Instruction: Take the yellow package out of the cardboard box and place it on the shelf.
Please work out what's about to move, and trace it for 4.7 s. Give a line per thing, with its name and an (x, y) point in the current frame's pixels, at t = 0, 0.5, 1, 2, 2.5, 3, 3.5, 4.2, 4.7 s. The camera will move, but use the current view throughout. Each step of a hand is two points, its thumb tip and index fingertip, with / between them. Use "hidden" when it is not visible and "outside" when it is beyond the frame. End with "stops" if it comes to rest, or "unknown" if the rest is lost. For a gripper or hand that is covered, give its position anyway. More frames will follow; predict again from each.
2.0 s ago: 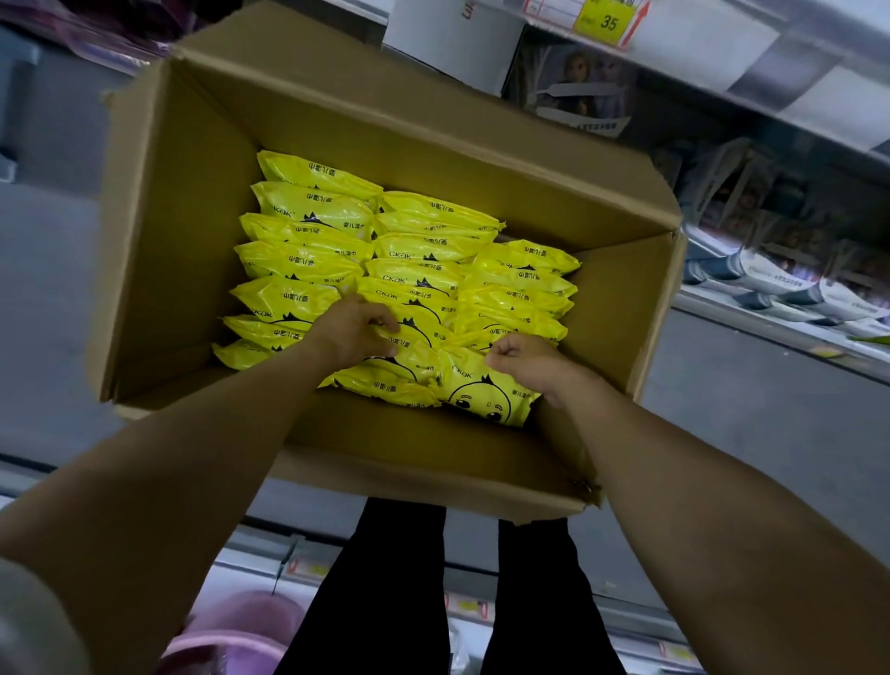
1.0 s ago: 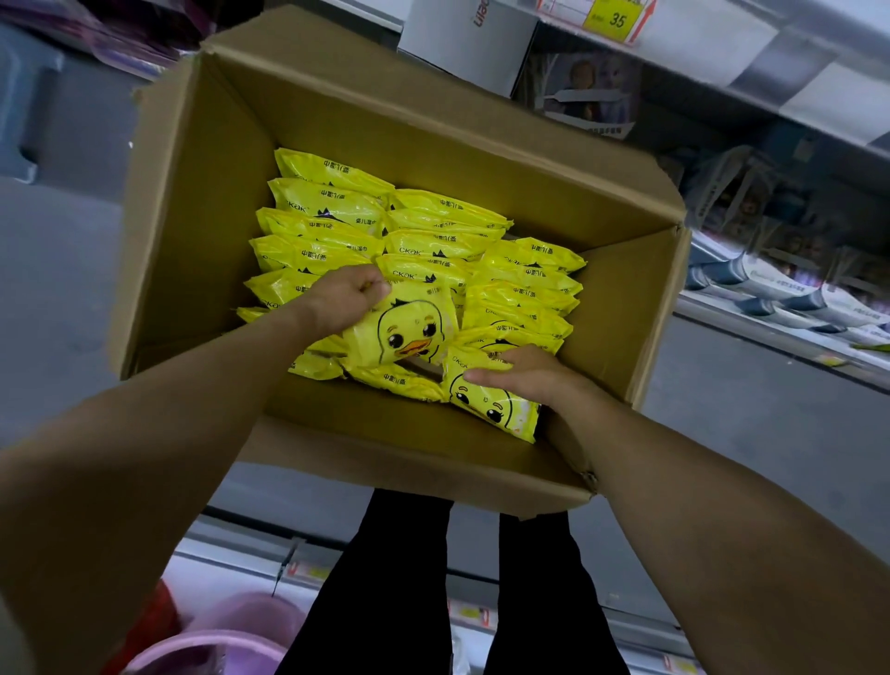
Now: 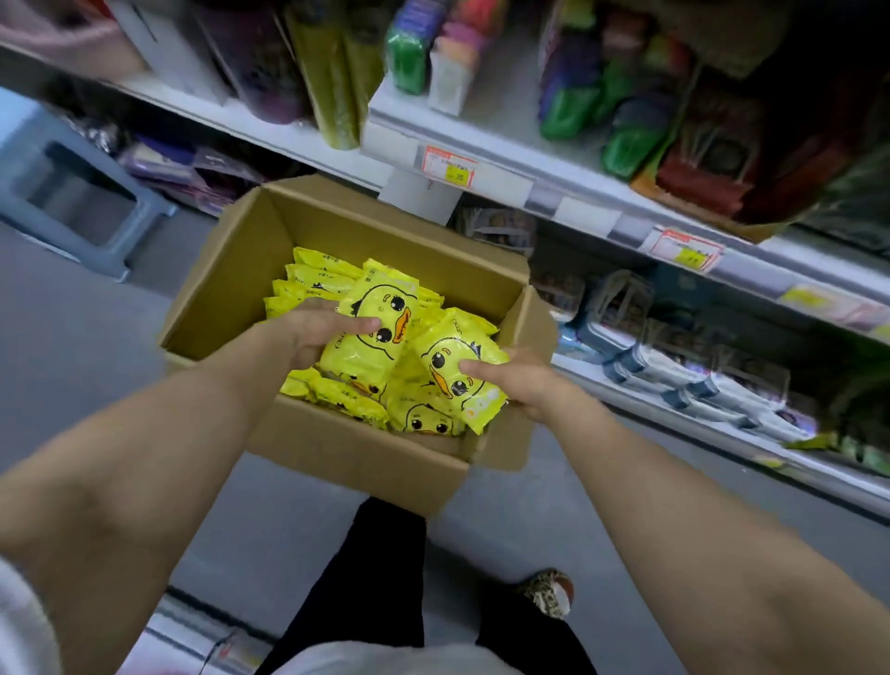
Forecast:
yellow duck wipes pack: (373, 327) (780, 309) outside outside outside outside stops
yellow duck wipes pack: (462, 369) (824, 312) outside outside outside outside outside outside outside
left hand: (389, 321)/(339, 303) (792, 309)/(758, 306) outside outside outside outside outside outside outside
right hand: (454, 361)/(479, 356) outside/(889, 351) outside outside outside outside outside outside outside

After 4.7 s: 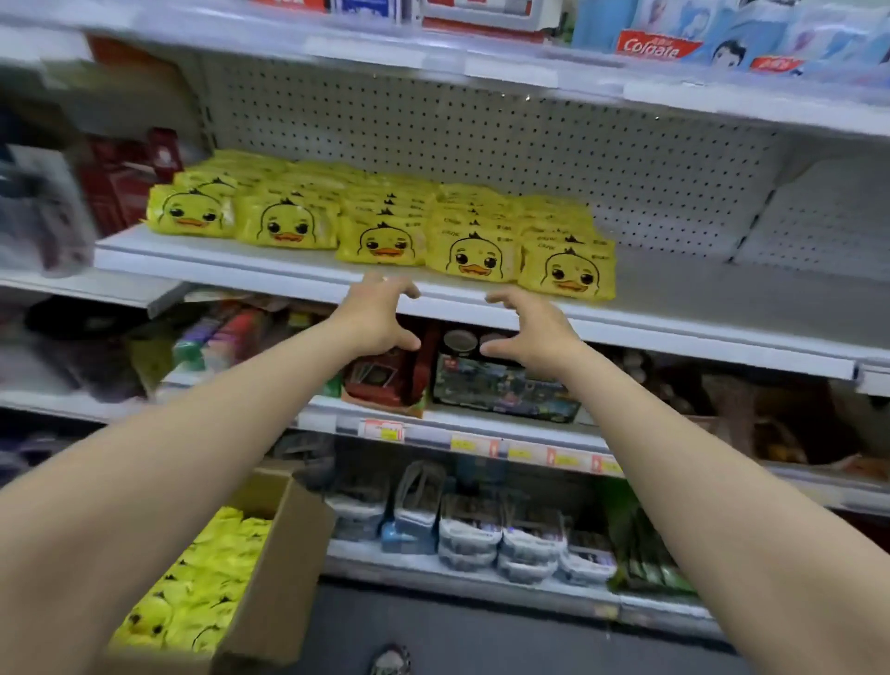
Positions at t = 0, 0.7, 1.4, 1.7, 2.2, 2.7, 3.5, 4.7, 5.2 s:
yellow duck wipes pack: hidden hidden (110, 652) (127, 672) (119, 668) (106, 604) (186, 526) (642, 312) (642, 292)
yellow duck wipes pack: hidden (121, 640) (208, 646) (216, 666) outside (198, 611) (266, 535) (726, 334) (711, 279)
left hand: (421, 347)/(415, 296) (93, 498)/(97, 449) (93, 639)/(121, 623) (99, 672)/(137, 646) (120, 644)/(102, 654) (121, 552)/(121, 557) (195, 486)/(193, 486) (669, 292)/(651, 310) (669, 265)/(648, 277)
right hand: (477, 347)/(487, 298) (157, 491)/(179, 446) (177, 622)/(206, 608) (190, 645)/(215, 619) (181, 663)/(207, 652) (191, 570)/(196, 584) (269, 541)/(272, 535) (713, 352)/(720, 344) (707, 289)/(716, 287)

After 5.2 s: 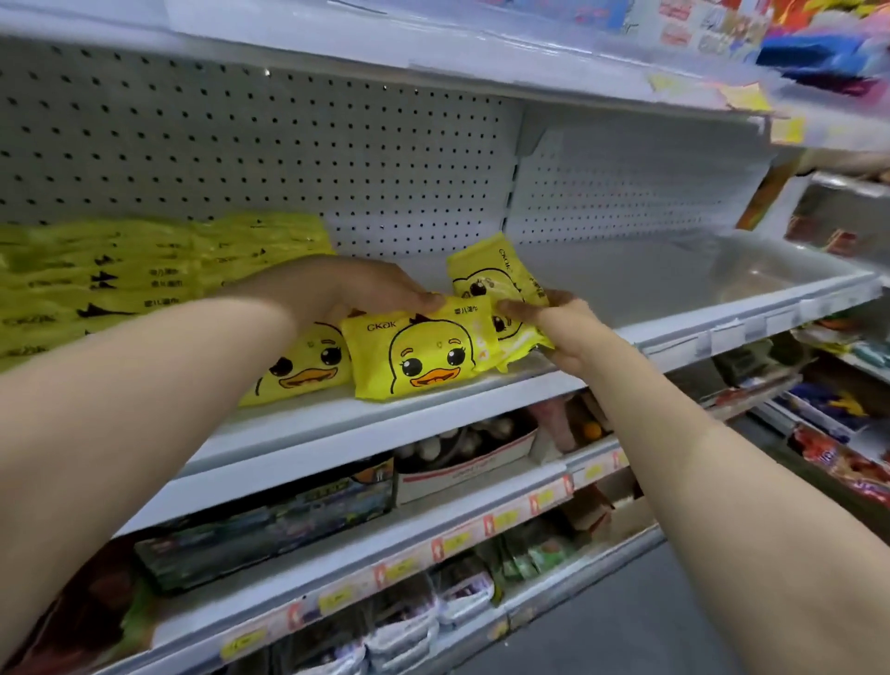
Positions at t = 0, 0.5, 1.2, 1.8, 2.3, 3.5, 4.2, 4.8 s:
yellow duck wipes pack: (421, 349) (447, 342) hidden hidden (373, 248) (380, 221) stops
yellow duck wipes pack: (498, 296) (496, 263) (492, 265) (509, 252) (495, 250) (466, 258) (448, 252) (439, 261)
left hand: (445, 299)/(425, 312) (453, 328)/(449, 321) unknown
right hand: (498, 310)/(505, 300) (495, 270)/(490, 266) (493, 269)/(480, 267) (511, 260)/(503, 248) (500, 257)/(497, 247) (473, 260)/(467, 251) (482, 237)/(473, 229) (464, 232)/(461, 233)

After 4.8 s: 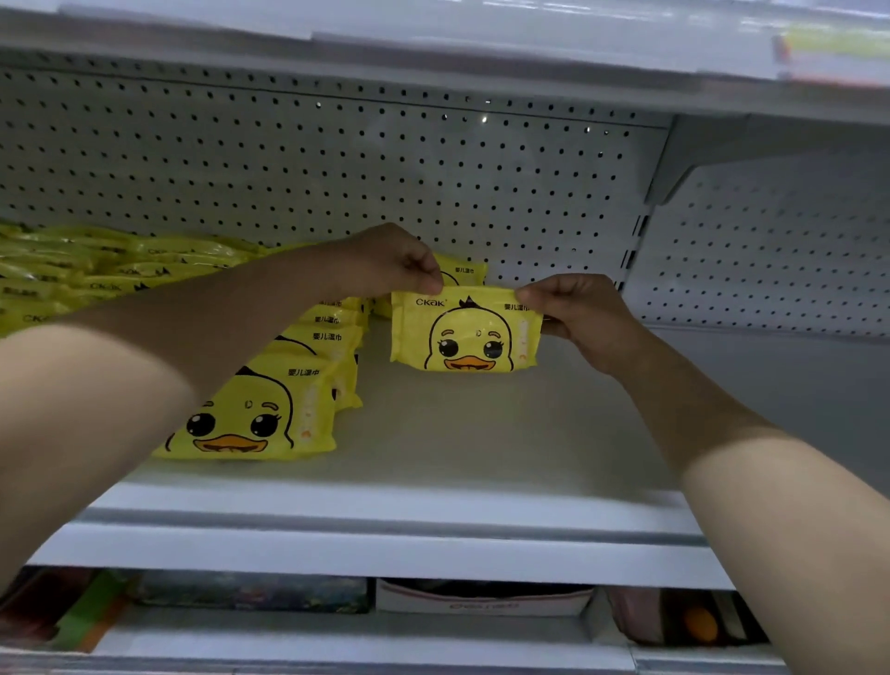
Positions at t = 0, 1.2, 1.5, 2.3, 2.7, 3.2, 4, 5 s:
yellow duck wipes pack: (466, 331) (437, 312) (437, 313) (438, 308) (444, 293) stops
left hand: (440, 290)/(442, 288) (423, 289)/(432, 266) (428, 285)/(429, 276) (414, 282)/(414, 265) (415, 279)/(413, 246) (271, 283)/(272, 230) outside outside
right hand: (520, 298)/(517, 298) (464, 284)/(468, 274) (464, 284)/(464, 280) (458, 276)/(458, 270) (457, 287)/(486, 255) (366, 327)/(399, 256) outside outside

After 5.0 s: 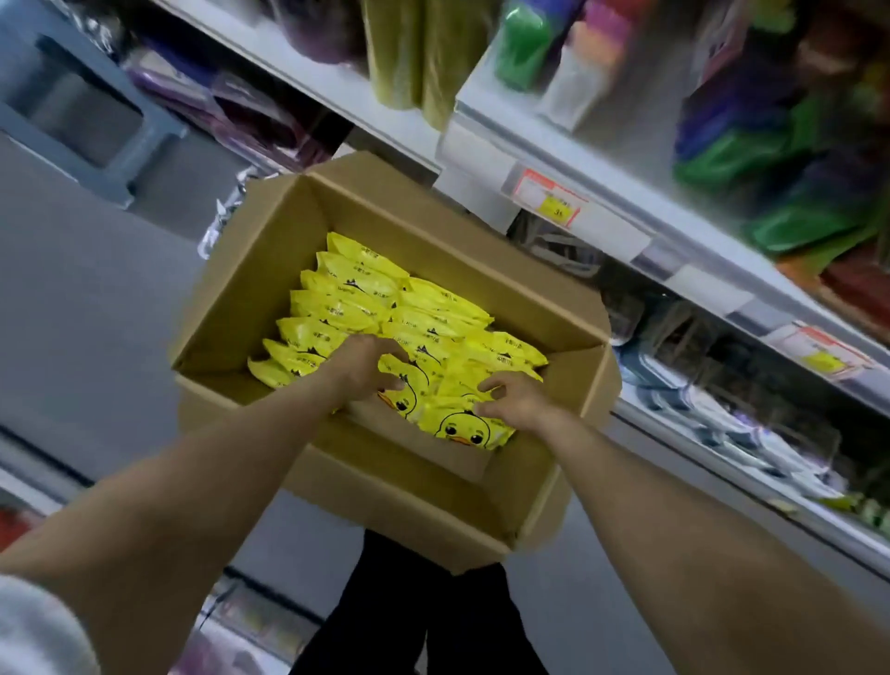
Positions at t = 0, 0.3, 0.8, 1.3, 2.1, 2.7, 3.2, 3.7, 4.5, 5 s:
yellow duck wipes pack: (400, 388) (401, 392) (395, 406) (375, 379) (780, 674) hidden hidden hidden hidden hidden
yellow duck wipes pack: (466, 423) (458, 425) (452, 427) (473, 409) outside hidden hidden hidden hidden hidden
left hand: (402, 390)/(403, 362) (404, 393)/(414, 367) (386, 406)/(405, 380) (390, 358)/(380, 356) (799, 668)/(753, 602) unknown
right hand: (468, 414)/(477, 394) (460, 428)/(468, 405) (464, 421)/(465, 414) (496, 384)/(499, 374) outside outside unknown

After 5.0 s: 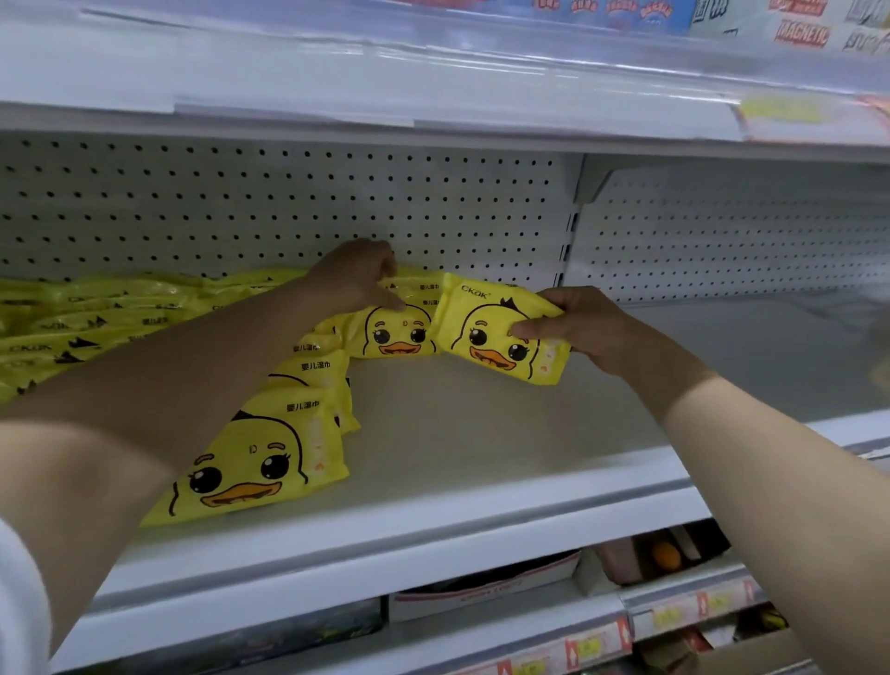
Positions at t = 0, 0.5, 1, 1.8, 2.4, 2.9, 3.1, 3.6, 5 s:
yellow duck wipes pack: (394, 323) (348, 301) (348, 301) (348, 301) (348, 301) hidden hidden hidden hidden
yellow duck wipes pack: (501, 330) (421, 327) (406, 339) (403, 333) (406, 331) (406, 331) (406, 331) (406, 331) hidden
left hand: (404, 310)/(390, 277) (410, 304)/(414, 279) (389, 311)/(384, 302) (384, 338)/(382, 289) (362, 330)/(348, 260) outside outside unknown
right hand: (514, 337)/(513, 317) (442, 317)/(449, 283) (439, 312)/(439, 308) (413, 347)/(426, 288) (427, 333)/(439, 259) (242, 636)/(234, 491) outside unknown

